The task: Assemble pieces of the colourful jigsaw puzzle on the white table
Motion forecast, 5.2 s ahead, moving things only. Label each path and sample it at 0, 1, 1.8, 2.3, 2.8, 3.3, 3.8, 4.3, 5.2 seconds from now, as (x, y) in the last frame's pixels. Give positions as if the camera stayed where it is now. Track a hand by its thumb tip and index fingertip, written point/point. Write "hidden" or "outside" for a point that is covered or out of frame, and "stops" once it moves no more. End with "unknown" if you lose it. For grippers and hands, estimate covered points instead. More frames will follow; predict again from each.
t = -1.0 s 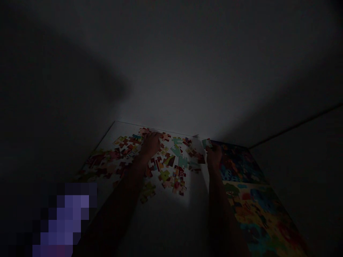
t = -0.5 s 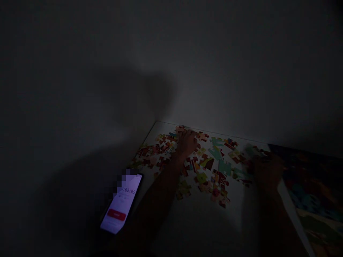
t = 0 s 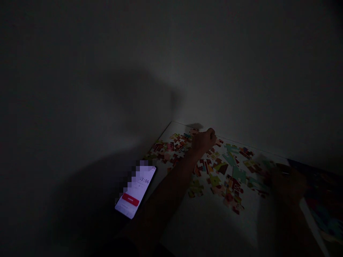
right hand: (271, 164)/(270, 164) (265, 165)/(263, 161) (291, 169)/(284, 163) (291, 168)/(283, 162) (288, 167)/(281, 162) (286, 167)/(279, 162) (277, 165)/(271, 158) (233, 185)/(238, 176) (242, 188)/(238, 187)

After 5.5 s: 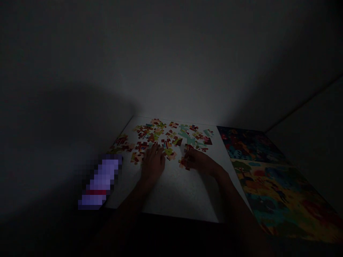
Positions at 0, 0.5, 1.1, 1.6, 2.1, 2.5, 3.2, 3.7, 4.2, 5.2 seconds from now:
pink and maroon puzzle piece: (189, 149) (203, 160) stops
left hand: (161, 156)/(163, 150) (162, 157)/(165, 150) (169, 160)/(171, 156) (163, 157)/(165, 154) (163, 158)/(165, 156) (166, 157)/(167, 158) (171, 160)/(170, 153) (168, 162)/(168, 150) (167, 160)/(167, 148) (170, 160)/(170, 150)
right hand: (184, 162)/(184, 162) (174, 161)/(174, 153) (177, 150)/(175, 146) (170, 137)/(168, 133) (163, 137)/(163, 137) (157, 144)/(155, 142) (150, 144)/(148, 145) (136, 148)/(135, 147) (129, 153)/(132, 143) (120, 148)/(120, 140)

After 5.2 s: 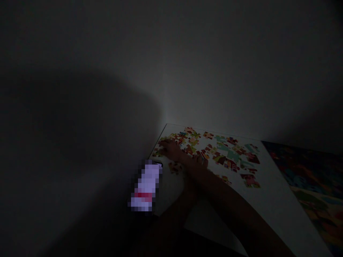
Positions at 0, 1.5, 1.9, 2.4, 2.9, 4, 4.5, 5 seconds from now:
lime green and brown puzzle piece: (162, 146) (267, 171) (269, 174) (264, 177) hidden (268, 178) stops
left hand: (206, 172)/(206, 161) (207, 169)/(207, 159) (207, 168)/(206, 159) (207, 170)/(207, 163) (206, 170)/(205, 164) (191, 153)/(189, 149) (175, 140)/(170, 139) unknown
right hand: (159, 152)/(158, 144) (267, 167)/(268, 163) (270, 174)/(270, 167) (266, 174)/(265, 172) (258, 172)/(254, 171) (222, 176)/(217, 170) (197, 170)/(197, 157) (194, 177)/(193, 161)

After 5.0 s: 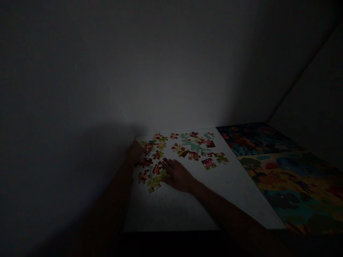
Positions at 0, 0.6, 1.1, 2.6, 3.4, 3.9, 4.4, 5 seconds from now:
yellow and orange puzzle piece: hidden (153, 145) (186, 166) (182, 186) stops
right hand: (163, 180)/(161, 165) (161, 185)/(160, 170) (158, 204)/(154, 185) (177, 166)/(174, 164) (178, 161)/(176, 160) (180, 162)/(178, 160) (176, 168)/(174, 169) (177, 168)/(175, 169)

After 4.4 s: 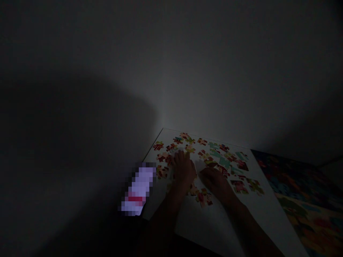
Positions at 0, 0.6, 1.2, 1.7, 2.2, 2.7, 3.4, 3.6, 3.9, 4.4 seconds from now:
teal and red puzzle piece: hidden hidden (183, 177) (183, 177) (183, 177) (183, 177) (181, 176) (181, 176) (182, 175) (245, 207)
left hand: (191, 161)/(189, 152) (195, 176)/(192, 167) (188, 200)/(190, 190) (191, 211)/(196, 208) (194, 215)/(197, 217) (190, 204)/(190, 188) (196, 213)/(199, 206) (196, 211)/(199, 205) (194, 210)/(198, 202) (193, 209)/(197, 199)
right hand: (204, 175)/(200, 175) (205, 175)/(201, 175) (208, 177)/(202, 174) (211, 177)/(204, 173) (211, 183)/(204, 179) (208, 203)/(203, 201) (177, 180)/(181, 171) (178, 179)/(182, 172) (179, 177)/(181, 170) (241, 201)/(242, 193)

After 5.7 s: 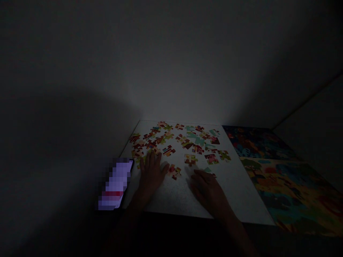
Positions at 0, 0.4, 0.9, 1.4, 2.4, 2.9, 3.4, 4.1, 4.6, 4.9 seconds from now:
pink and maroon puzzle piece: (212, 158) (212, 158) (212, 158) (212, 158) (212, 158) (216, 152) hidden hidden hidden hidden
teal and red puzzle piece: (210, 173) (210, 173) (210, 173) (210, 173) (210, 173) (210, 161) (204, 159) (198, 158) (198, 158) (198, 155)
pink and orange puzzle piece: (174, 172) (167, 167) hidden hidden hidden hidden hidden hidden hidden hidden
red striped puzzle piece: (169, 151) (169, 151) (162, 143) (162, 142) (163, 140) hidden hidden hidden hidden hidden
left hand: (166, 165)/(160, 154) (158, 153)/(158, 147) (158, 152)/(161, 146) (160, 153)/(160, 147) (161, 152)/(159, 145) (164, 154)/(165, 147) (190, 155)/(194, 145) (178, 143)/(177, 137) stops
right hand: (193, 185)/(189, 177) (169, 188)/(165, 174) (162, 153)/(161, 146) (162, 141)/(162, 137) (179, 147)/(181, 140) (210, 164)/(221, 156) (197, 148)/(205, 140) (212, 141)/(214, 138) (203, 146)/(209, 140) (200, 158)/(203, 149)

